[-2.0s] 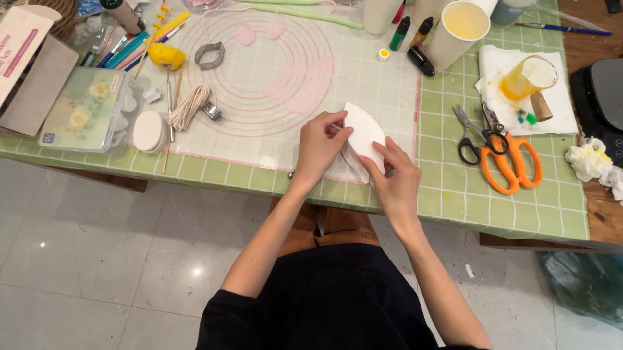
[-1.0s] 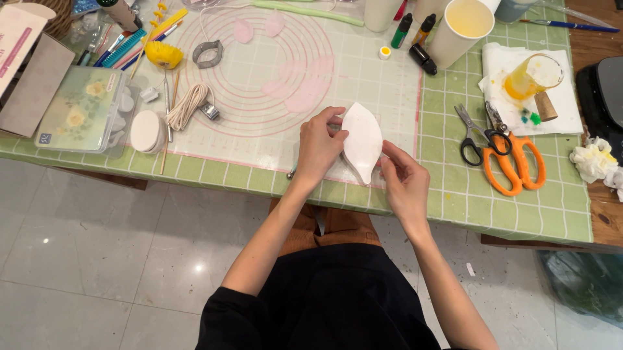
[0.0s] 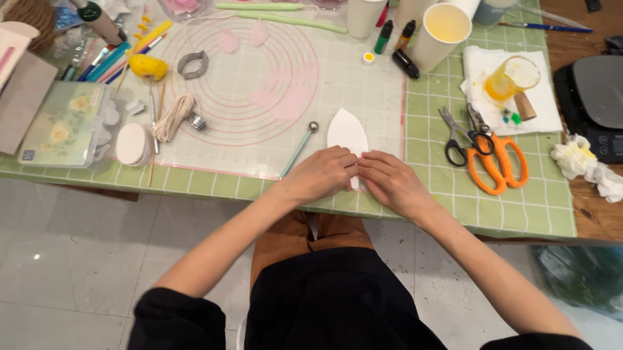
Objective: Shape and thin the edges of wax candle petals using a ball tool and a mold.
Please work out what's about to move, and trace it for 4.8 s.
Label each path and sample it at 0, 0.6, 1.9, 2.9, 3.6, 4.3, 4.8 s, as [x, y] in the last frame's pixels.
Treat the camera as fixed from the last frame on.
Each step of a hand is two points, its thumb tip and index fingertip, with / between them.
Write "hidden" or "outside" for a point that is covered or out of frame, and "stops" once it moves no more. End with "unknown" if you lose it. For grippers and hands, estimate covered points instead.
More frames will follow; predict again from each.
left hand: [349, 189]/[351, 175] [348, 179]/[347, 172] [348, 170]/[350, 159] [350, 175]/[349, 147] [339, 158]/[340, 154] [334, 151]/[339, 149] [342, 159]/[343, 137]
right hand: [368, 180]/[361, 170] [360, 183]/[357, 166] [360, 169]/[357, 159] [365, 165]/[360, 151] [367, 158]/[361, 149] [367, 159]/[361, 142] [370, 150]/[360, 140]

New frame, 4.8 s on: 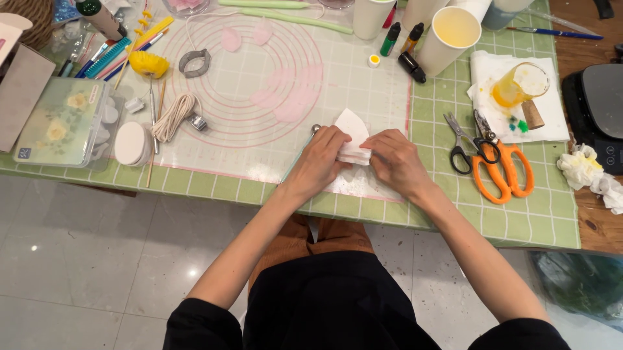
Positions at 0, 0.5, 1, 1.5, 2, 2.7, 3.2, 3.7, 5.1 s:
left hand: [345, 165]/[347, 143] [336, 150]/[341, 148] [340, 153]/[347, 144] [339, 153]/[344, 145] [337, 151]/[345, 144] [336, 152]/[345, 142] [345, 152]/[350, 142] stops
right hand: [375, 157]/[364, 146] [374, 157]/[364, 145] [372, 154]/[363, 143] [374, 153]/[361, 139] [371, 154]/[361, 141] [374, 152]/[357, 140] [375, 152]/[357, 140] [374, 151]/[358, 138] [359, 151]/[358, 142]

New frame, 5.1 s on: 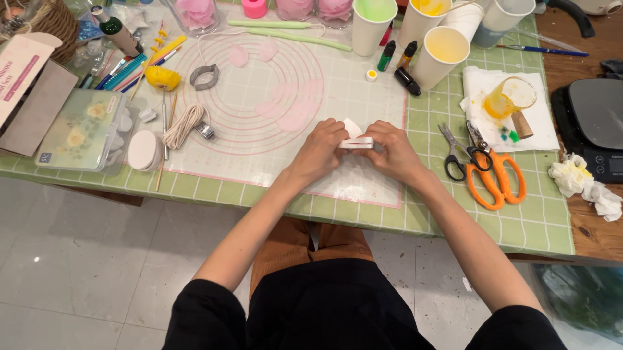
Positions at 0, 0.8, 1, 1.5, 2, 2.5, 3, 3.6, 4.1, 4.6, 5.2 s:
white leaf-shaped silicone mold half: [355, 136] [344, 143] [343, 145] [348, 148] [356, 152] [354, 133] [354, 138] [382, 109] [381, 114] stops
white leaf-shaped silicone mold half: hidden hidden hidden hidden [357, 179] [352, 162] [358, 172] [350, 137] [354, 142] [354, 142] [351, 162]
pink wax petal: hidden hidden hidden hidden hidden [353, 163] hidden hidden [359, 156] [358, 154] [347, 131]
left hand: [343, 152]/[352, 141] [343, 162]/[347, 160] [344, 161]/[349, 159] [344, 164]/[352, 158] [346, 180]/[355, 166] [343, 121]/[336, 129] [353, 171]/[355, 158] [405, 133]/[401, 126] [357, 175]/[355, 159] [355, 170]/[355, 163] [339, 128]/[341, 127]
right hand: [359, 153]/[358, 144] [368, 161]/[356, 150] [367, 163]/[356, 151] [375, 165]/[380, 136] [373, 177]/[358, 184] [366, 184]/[353, 181] [365, 184]/[358, 184] [367, 182]/[358, 178] [366, 177]/[357, 174] [363, 182]/[354, 179] [400, 143]/[367, 143]

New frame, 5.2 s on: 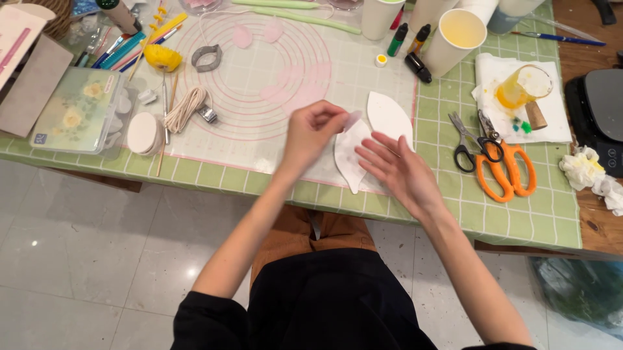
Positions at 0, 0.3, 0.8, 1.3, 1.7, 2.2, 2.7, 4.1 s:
pink wax petal: [351, 121] [373, 132] [384, 116] [386, 114] [389, 110] [383, 112] [381, 117] [390, 114]
metal ball tool with teal handle: [310, 147] [310, 147] [310, 147] [310, 147] [318, 131] [362, 118] [361, 112] [374, 128]
left hand: [344, 118]/[345, 116] [383, 159]/[382, 149] [270, 105]/[271, 99] [262, 75]/[263, 65] [317, 144]/[308, 140] [361, 130]/[360, 121] [361, 115]/[354, 116] [372, 137]/[369, 137]
right hand: [406, 135]/[371, 134] [407, 117]/[358, 112] [397, 104]/[381, 84] [411, 95]/[384, 82] [417, 93]/[389, 79] [407, 94]/[374, 83] [404, 97]/[376, 100] [427, 94]/[382, 91]

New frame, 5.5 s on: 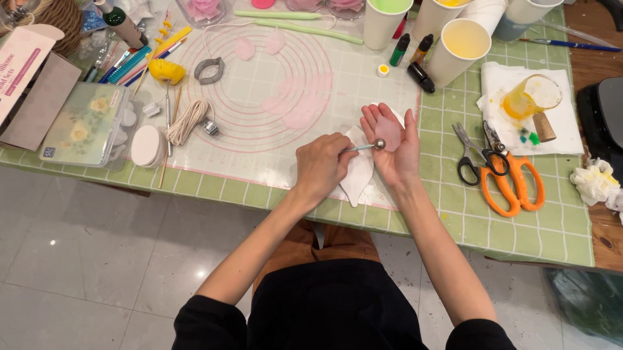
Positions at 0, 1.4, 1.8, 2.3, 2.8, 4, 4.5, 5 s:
pink wax petal: [387, 133] [386, 134] [388, 132] [391, 135] [390, 135] [388, 132] [359, 143] [343, 169]
metal ball tool with teal handle: [353, 149] [358, 135] [367, 145] [369, 136] [371, 141] [324, 149] [275, 185] [275, 185]
left hand: [355, 153]/[348, 151] [360, 137]/[345, 144] [372, 148]/[358, 141] [369, 140]/[360, 138] [372, 144]/[366, 143] [330, 153]/[329, 155] [348, 142]/[340, 136] [326, 161]/[335, 149]
right hand: [412, 111]/[381, 105] [413, 110]/[381, 112] [422, 109]/[380, 108] [428, 113]/[379, 108] [434, 114]/[379, 111] [423, 109]/[386, 100] [381, 122]/[354, 108] [347, 167]/[336, 171]

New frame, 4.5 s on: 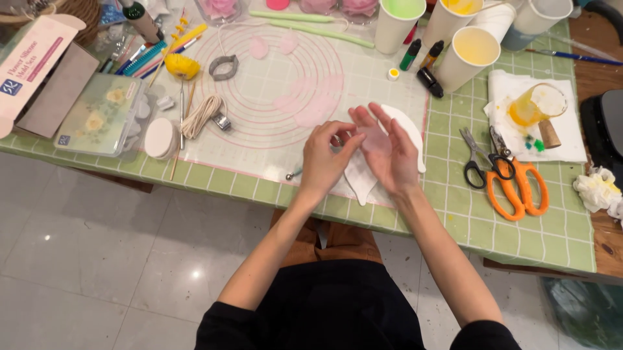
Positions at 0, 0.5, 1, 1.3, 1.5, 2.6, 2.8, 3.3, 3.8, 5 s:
pink wax petal: [373, 140] [357, 164] [361, 176] [362, 175] [361, 176] [358, 150] [356, 145] [279, 59] [305, 55] hidden
left hand: [363, 138]/[355, 132] [342, 155]/[352, 143] [350, 163]/[354, 158] [349, 156]/[356, 149] [349, 156]/[355, 153] [352, 147]/[345, 147] [350, 141]/[345, 141] [272, 57]/[271, 57] [305, 48]/[306, 46] [305, 85]/[312, 78]
right hand: [396, 120]/[369, 105] [360, 162]/[349, 167] [363, 170]/[349, 173] [366, 170]/[350, 170] [365, 170]/[350, 171] [368, 150]/[364, 146] [366, 146]/[360, 142] [386, 126]/[380, 117] [386, 127]/[379, 121] [397, 128]/[387, 124]

